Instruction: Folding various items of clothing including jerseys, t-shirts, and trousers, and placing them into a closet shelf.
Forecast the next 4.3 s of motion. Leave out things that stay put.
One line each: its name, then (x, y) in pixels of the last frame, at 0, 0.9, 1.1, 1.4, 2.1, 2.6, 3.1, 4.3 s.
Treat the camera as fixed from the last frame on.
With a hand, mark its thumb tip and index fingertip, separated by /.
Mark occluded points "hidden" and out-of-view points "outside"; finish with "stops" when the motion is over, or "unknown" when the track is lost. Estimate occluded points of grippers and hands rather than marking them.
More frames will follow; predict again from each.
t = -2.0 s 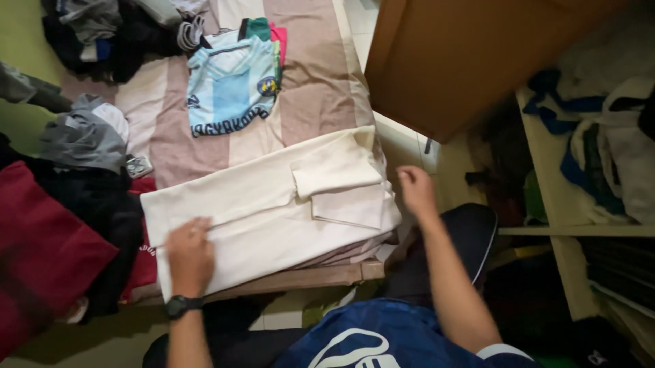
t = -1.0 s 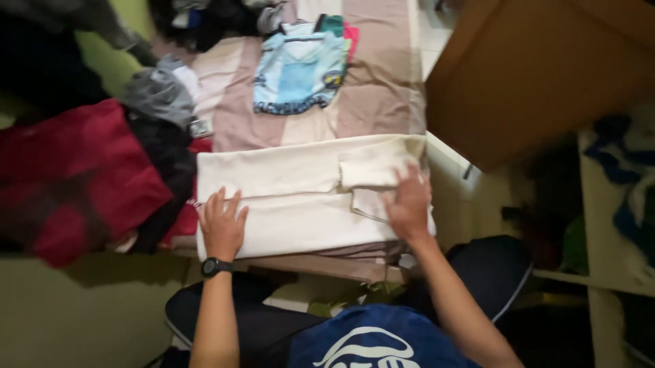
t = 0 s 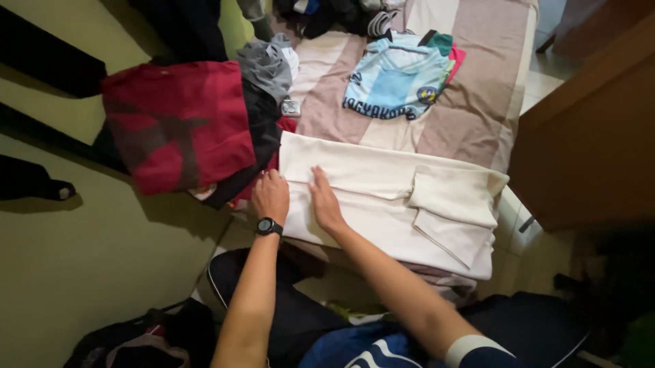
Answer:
white sweatshirt: (387, 202) (390, 203) (389, 201) (399, 204) (406, 202) (404, 205) (393, 204) (395, 203)
left hand: (284, 175)/(275, 176) (304, 185)/(306, 180) (325, 165)/(319, 162) (329, 168)/(328, 165) (340, 238)/(338, 236) (353, 251)/(339, 220) (347, 226)/(345, 222) (365, 243)/(351, 214)
right hand: (309, 186)/(310, 169) (368, 180)/(334, 171) (368, 179)/(334, 172) (377, 181)/(341, 170) (384, 178)/(344, 167) (358, 174)/(355, 178) (361, 175)/(366, 182) (369, 182)/(375, 175)

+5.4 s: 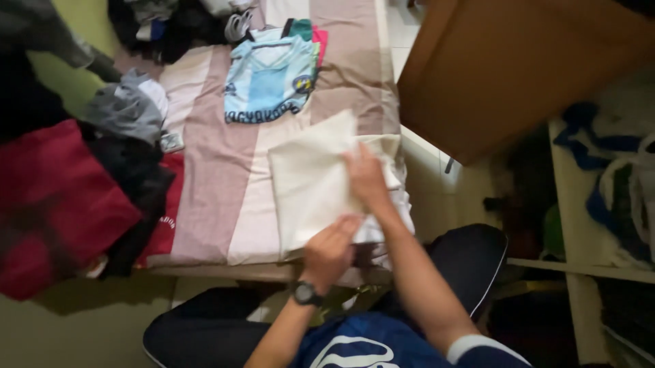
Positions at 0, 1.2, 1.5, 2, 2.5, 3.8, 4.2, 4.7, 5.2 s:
white sweatshirt: (336, 189) (351, 187) (351, 187) (355, 182) (382, 148) (344, 208) (343, 209) (358, 211) (451, 284)
left hand: (342, 237)/(357, 217) (337, 217)/(325, 187) (324, 205)/(306, 185) (323, 165)/(323, 161) (390, 192)/(422, 181) (303, 162)/(298, 171) (308, 173)/(306, 176) (291, 192)/(302, 187) (351, 258)/(374, 267)
right hand: (345, 157)/(353, 146) (371, 185)/(388, 164) (371, 182)/(387, 163) (365, 173)/(383, 159) (393, 164)/(378, 151) (383, 165)/(383, 170) (383, 175)/(383, 171) (424, 183)/(414, 171) (539, 314)/(533, 312)

